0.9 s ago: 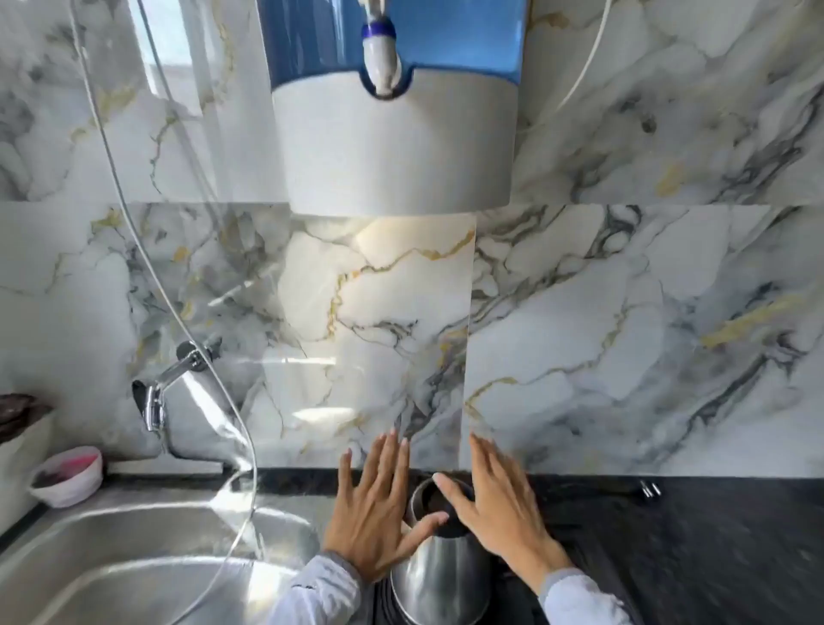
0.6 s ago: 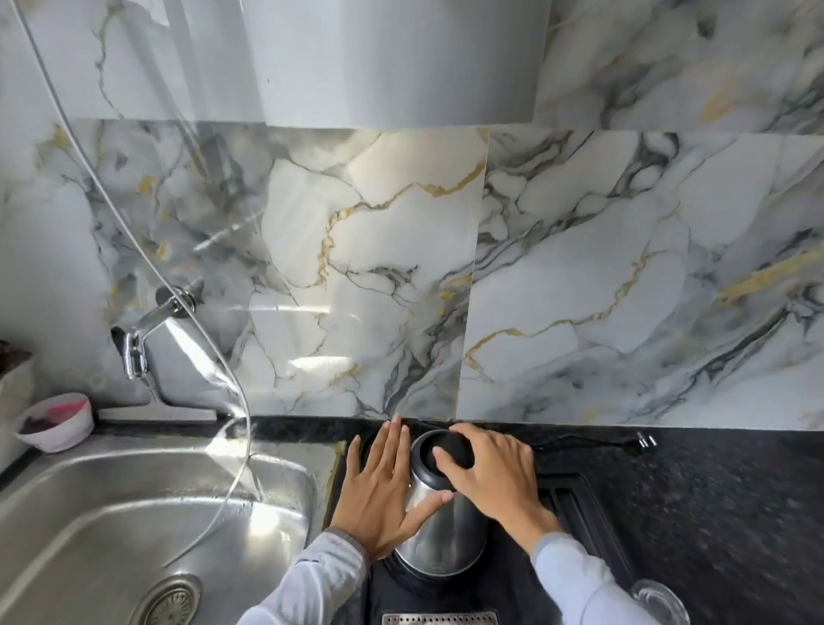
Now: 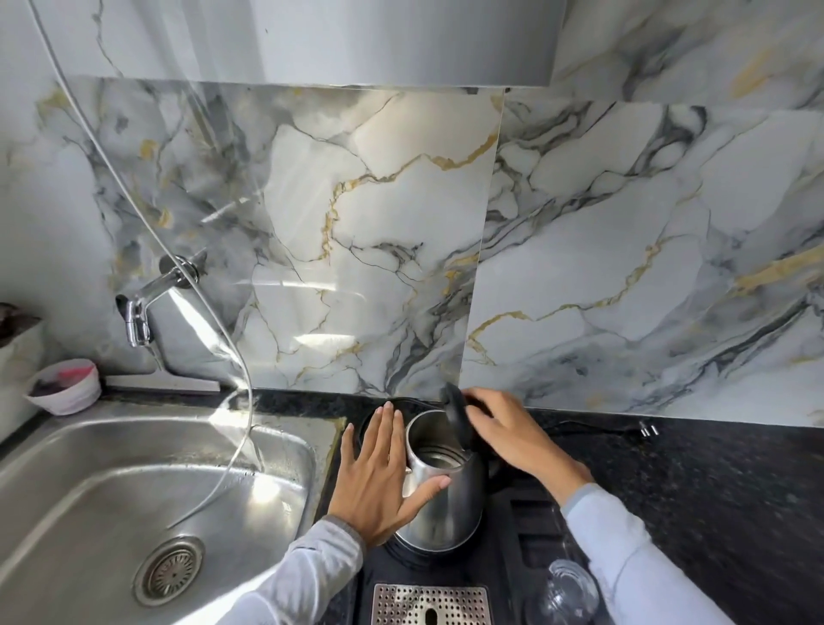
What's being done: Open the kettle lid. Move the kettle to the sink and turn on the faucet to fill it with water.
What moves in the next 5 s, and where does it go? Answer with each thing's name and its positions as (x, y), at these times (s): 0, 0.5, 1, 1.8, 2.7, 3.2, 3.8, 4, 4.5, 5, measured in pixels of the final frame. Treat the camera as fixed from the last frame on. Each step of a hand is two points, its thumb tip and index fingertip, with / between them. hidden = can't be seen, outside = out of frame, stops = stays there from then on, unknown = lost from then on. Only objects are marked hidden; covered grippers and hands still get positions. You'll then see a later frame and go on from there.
steel electric kettle with black hinged lid: (442, 487) (442, 487) (441, 488) (272, 463) (154, 424) (145, 415) stops
left hand: (443, 473)/(393, 430) (443, 473)/(393, 428) (443, 477)/(393, 425) (255, 454)/(233, 385) (151, 324)/(125, 337) (119, 338)/(131, 329) (127, 405)/(118, 367) (126, 404)/(118, 367) (127, 404)/(118, 366) (104, 341)/(122, 328)
right hand: (460, 405)/(448, 404) (457, 457)/(461, 412) (456, 445)/(481, 434) (290, 406)/(329, 400) (165, 390)/(208, 387) (154, 375)/(197, 374) (152, 369)/(196, 370) stops

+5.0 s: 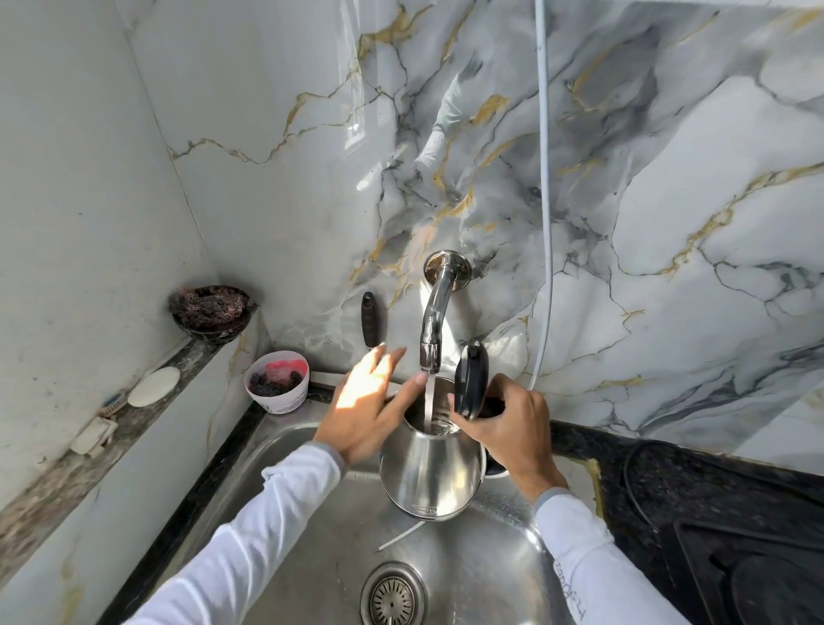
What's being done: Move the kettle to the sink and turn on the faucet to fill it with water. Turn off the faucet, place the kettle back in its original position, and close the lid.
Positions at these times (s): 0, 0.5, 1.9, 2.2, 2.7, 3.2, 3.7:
steel electric kettle with black hinged lid: (433, 455) (433, 457) outside outside outside outside outside
left hand: (426, 375)/(404, 345) (443, 348)/(422, 342) outside/(718, 496) outside/(796, 539) outside/(809, 547) outside outside
right hand: (449, 402)/(483, 405) (450, 405)/(484, 408) outside outside outside outside outside

